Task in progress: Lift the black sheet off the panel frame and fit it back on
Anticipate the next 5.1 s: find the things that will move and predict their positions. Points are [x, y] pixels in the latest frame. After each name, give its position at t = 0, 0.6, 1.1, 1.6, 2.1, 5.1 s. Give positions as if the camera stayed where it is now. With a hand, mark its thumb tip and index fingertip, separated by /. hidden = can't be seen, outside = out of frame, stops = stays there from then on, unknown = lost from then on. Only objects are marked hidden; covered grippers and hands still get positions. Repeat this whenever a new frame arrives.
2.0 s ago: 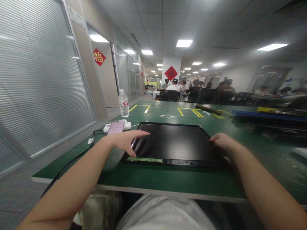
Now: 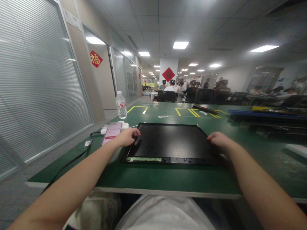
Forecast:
black sheet: [169, 141] [169, 141] [168, 137] [167, 135] [167, 136] [201, 118]
black panel frame with green circuit strip: [169, 161] [169, 161] [168, 156] [167, 153] [167, 155] [169, 159]
left hand: [131, 141]/[140, 136] [133, 139]/[140, 135] [137, 132]/[140, 126] [138, 128]/[137, 125] [140, 132]/[140, 127] [144, 137]/[143, 130]
right hand: [212, 144]/[206, 142] [212, 143]/[205, 141] [209, 141]/[208, 143] [209, 141]/[207, 143] [208, 141]/[207, 143] [234, 121]/[234, 120]

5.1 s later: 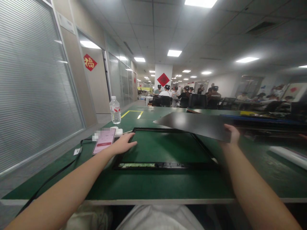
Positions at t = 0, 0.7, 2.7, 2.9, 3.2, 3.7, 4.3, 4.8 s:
black sheet: [194, 124] [209, 130] [190, 122] [180, 127] [175, 128] [169, 128] [167, 125] [167, 133]
left hand: [138, 143]/[137, 136] [138, 150]/[139, 142] [133, 128]/[135, 131] [133, 128]/[135, 129] [135, 131]/[135, 128] [134, 133]/[132, 127] [134, 133]/[130, 127] [137, 138]/[134, 132]
right hand: [224, 126]/[224, 125] [227, 131]/[229, 129] [219, 126]/[219, 125] [216, 126]/[217, 124] [211, 127]/[210, 125] [202, 133]/[200, 127] [199, 134]/[199, 126] [199, 139]/[196, 132]

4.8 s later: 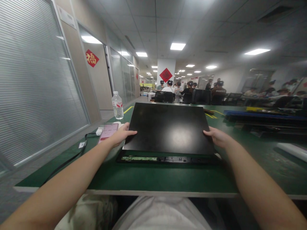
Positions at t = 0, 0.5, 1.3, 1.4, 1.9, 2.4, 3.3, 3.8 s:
black sheet: [169, 128] [169, 132] stops
left hand: [139, 132]/[136, 126] [140, 137]/[137, 128] [139, 138]/[137, 131] [139, 139]/[137, 132] [140, 139]/[138, 131] [139, 139]/[137, 130] [140, 138]/[139, 127] [136, 129]/[136, 125]
right hand: [202, 134]/[199, 127] [201, 137]/[197, 132] stops

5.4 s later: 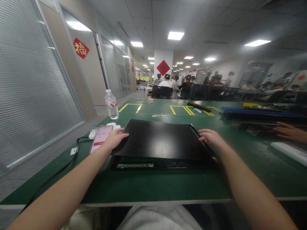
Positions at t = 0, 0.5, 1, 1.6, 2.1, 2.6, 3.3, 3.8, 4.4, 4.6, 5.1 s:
left hand: [131, 135]/[129, 130] [131, 135]/[131, 132] [134, 139]/[133, 134] [133, 139]/[135, 134] [134, 140]/[134, 134] stops

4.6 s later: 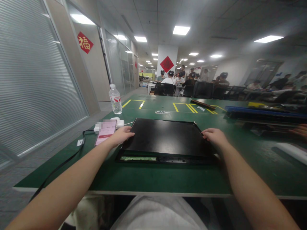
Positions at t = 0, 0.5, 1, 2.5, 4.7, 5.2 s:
right hand: [204, 134]/[202, 134] [205, 135]/[202, 134] [207, 132]/[205, 132] [207, 141]/[200, 137] unknown

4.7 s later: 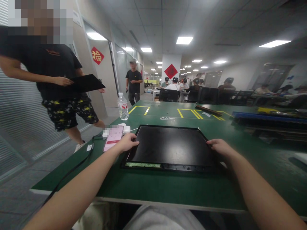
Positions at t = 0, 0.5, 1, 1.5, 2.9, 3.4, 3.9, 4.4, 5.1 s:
left hand: [140, 143]/[139, 142] [141, 144]/[139, 142] [141, 154]/[144, 140] [136, 163]/[147, 143] [136, 142]/[139, 139] [135, 142]/[140, 134] [137, 137]/[135, 125] [139, 135]/[137, 129] [139, 137]/[143, 131]

